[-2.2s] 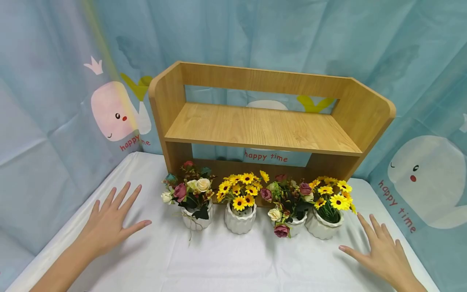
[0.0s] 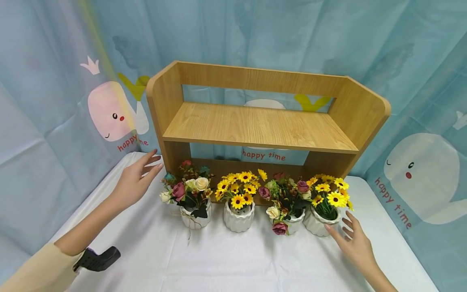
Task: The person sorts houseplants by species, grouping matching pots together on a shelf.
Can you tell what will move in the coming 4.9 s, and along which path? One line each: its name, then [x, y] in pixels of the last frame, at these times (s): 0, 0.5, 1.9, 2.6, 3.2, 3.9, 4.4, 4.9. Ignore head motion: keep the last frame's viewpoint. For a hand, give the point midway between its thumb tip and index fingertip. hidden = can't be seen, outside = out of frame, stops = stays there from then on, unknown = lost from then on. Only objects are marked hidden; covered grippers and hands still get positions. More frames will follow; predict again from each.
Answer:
yellow sunflowers in white pot with twine: [325, 208] [325, 208] [325, 207] [326, 208] [327, 211] [327, 211] [328, 211] [335, 211]
left hand: [153, 157] [158, 150] [158, 147] [157, 147] [158, 152] stops
right hand: [336, 219] [329, 216] [326, 212] [326, 213] [330, 219] [330, 219] [331, 220] [340, 219]

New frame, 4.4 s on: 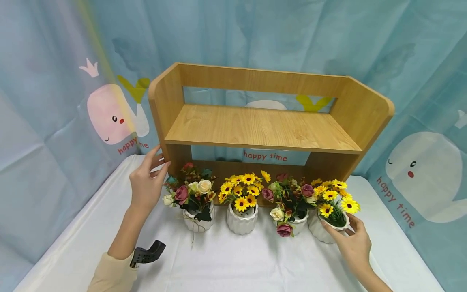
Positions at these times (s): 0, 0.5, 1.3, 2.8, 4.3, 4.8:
yellow sunflowers in white pot with twine: [331, 212] [339, 212] [355, 209] [373, 171] [350, 126] [331, 113]
right hand: [335, 220] [344, 220] [363, 215] [380, 179] [356, 130] [337, 114]

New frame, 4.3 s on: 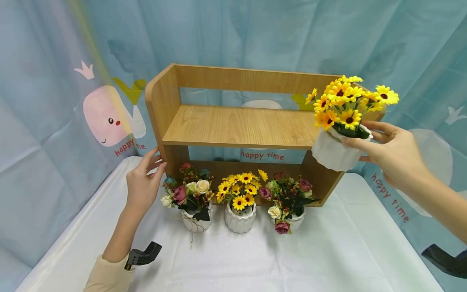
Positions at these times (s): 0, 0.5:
yellow sunflowers in white pot with twine: [344, 124] [326, 112]
right hand: [350, 129] [332, 113]

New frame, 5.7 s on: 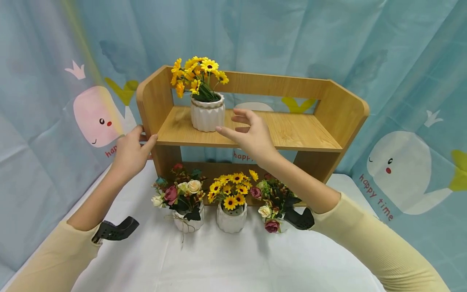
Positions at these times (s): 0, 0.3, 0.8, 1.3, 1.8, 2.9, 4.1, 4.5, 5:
right hand: [221, 117] [225, 128] [226, 153] [230, 180] [228, 204] [229, 216] [225, 221] stops

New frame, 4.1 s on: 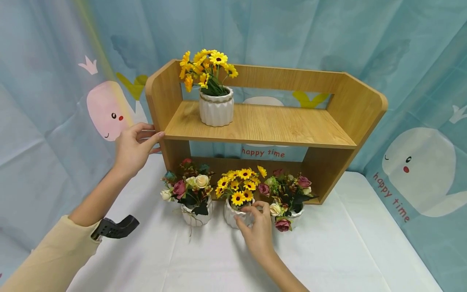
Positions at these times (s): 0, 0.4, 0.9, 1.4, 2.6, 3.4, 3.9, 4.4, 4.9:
yellow sunflowers in white ribbed pot: [239, 199] [239, 199] [239, 198] [239, 198] [241, 193] [249, 179] [253, 167] [263, 152] [274, 134]
right hand: [232, 217] [231, 217] [231, 217] [232, 216] [237, 211] [247, 197] [255, 186] [267, 171] [278, 155]

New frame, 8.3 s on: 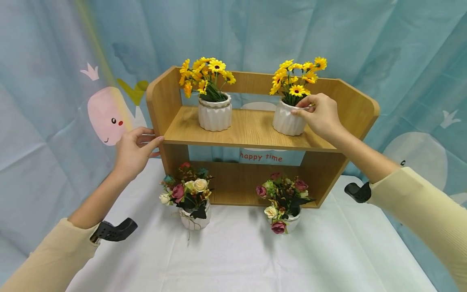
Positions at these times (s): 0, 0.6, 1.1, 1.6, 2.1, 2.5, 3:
right hand: [292, 109] [295, 104] [290, 127] [286, 151] [287, 180] [290, 199] [294, 213]

